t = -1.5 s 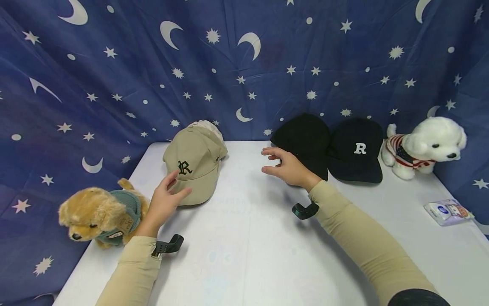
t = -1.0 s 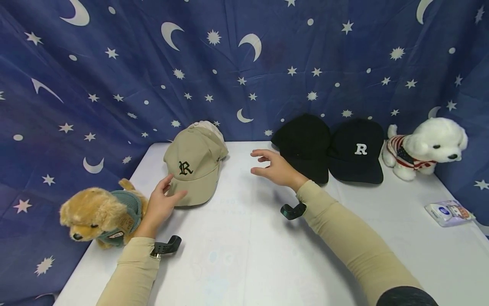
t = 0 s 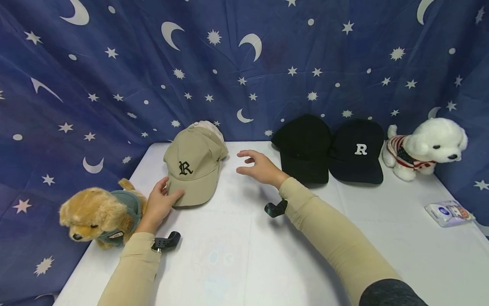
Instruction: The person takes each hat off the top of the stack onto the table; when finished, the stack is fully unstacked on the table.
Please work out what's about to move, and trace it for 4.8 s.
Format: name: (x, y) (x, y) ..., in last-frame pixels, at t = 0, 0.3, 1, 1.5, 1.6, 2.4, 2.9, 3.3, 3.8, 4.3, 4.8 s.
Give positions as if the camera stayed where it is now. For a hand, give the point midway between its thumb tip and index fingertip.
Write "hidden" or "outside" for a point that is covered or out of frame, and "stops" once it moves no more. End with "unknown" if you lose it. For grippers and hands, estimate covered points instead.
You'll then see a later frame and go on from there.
khaki baseball cap with black gothic R: (195, 166) (195, 166) (194, 167) (194, 170) (194, 170) (194, 172) (194, 175) (194, 176) (196, 177) (199, 177) (205, 175)
left hand: (174, 183) (173, 182) (174, 182) (176, 184) (176, 184) (176, 187) (175, 186) (175, 186) (177, 189) (178, 190) (183, 189)
right hand: (236, 162) (233, 161) (226, 160) (222, 160) (221, 159) (212, 156) (207, 160) (208, 162) (209, 162) (212, 160) (219, 156)

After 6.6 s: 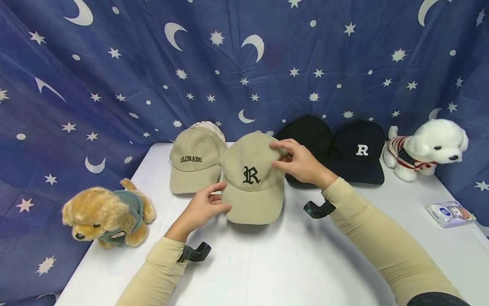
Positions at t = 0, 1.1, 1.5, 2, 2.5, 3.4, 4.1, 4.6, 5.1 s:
khaki baseball cap with black gothic R: (253, 177) (284, 182) (300, 188) (317, 191) (332, 192) (360, 197) (377, 205) (385, 208) (388, 211)
left hand: (228, 194) (259, 201) (273, 205) (290, 206) (305, 207) (331, 212) (348, 221) (356, 224) (360, 227)
right hand: (270, 155) (303, 160) (318, 164) (338, 164) (354, 164) (386, 169) (401, 174) (407, 174) (410, 178)

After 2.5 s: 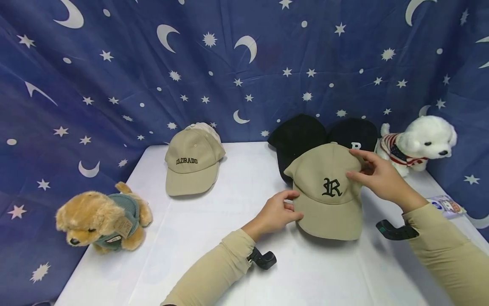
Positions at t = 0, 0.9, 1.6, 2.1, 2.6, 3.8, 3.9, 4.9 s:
khaki baseball cap with black gothic R: (326, 190) (353, 193) (369, 200) (378, 203) (382, 206) (383, 205) stops
left hand: (301, 206) (326, 210) (343, 218) (351, 221) (355, 223) (360, 225) (360, 225) (364, 224)
right hand: (348, 162) (379, 166) (393, 170) (399, 171) (402, 174) (403, 173) (403, 173) (407, 172)

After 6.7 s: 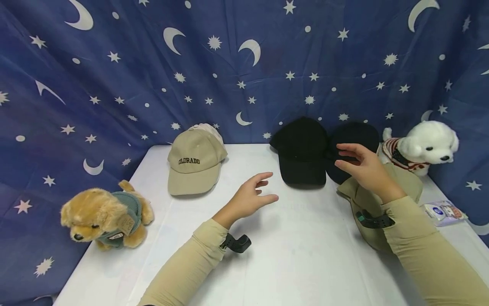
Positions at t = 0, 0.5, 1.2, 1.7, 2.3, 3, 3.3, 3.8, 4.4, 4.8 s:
left hand: (275, 185) (238, 179) (193, 177) (177, 177) (174, 178) (175, 180) (176, 181) stops
right hand: (336, 154) (302, 157) (269, 158) (252, 160) (239, 162) (231, 163) (231, 164) (231, 165) (228, 161) (223, 156)

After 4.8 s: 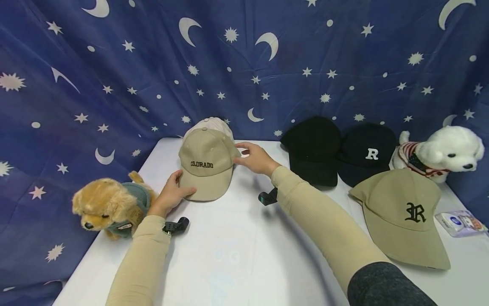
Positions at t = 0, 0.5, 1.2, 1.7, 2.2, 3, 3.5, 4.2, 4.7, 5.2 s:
khaki baseball cap with COLORADO lettering: (208, 165) (207, 165) (207, 167) (209, 170) (213, 169) (242, 171) (258, 174) (284, 181) (303, 187) (317, 191)
left hand: (187, 178) (188, 179) (188, 180) (188, 176) (192, 178) (218, 186) (232, 191) (256, 197) (274, 202) (288, 206)
right hand: (234, 153) (225, 149) (222, 152) (220, 154) (226, 151) (258, 150) (276, 153) (305, 160) (326, 167) (341, 171)

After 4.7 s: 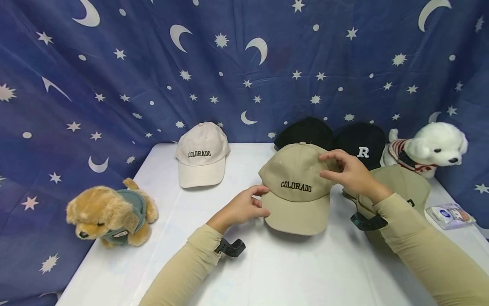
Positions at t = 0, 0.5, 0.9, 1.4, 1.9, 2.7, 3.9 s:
khaki baseball cap with COLORADO lettering: (296, 187) (311, 191) (317, 193) (322, 196) (314, 196) (320, 196) (320, 197)
left hand: (269, 202) (283, 206) (291, 210) (296, 211) (289, 210) (296, 211) (289, 205)
right hand: (318, 166) (332, 170) (339, 171) (344, 172) (337, 174) (343, 173) (346, 162)

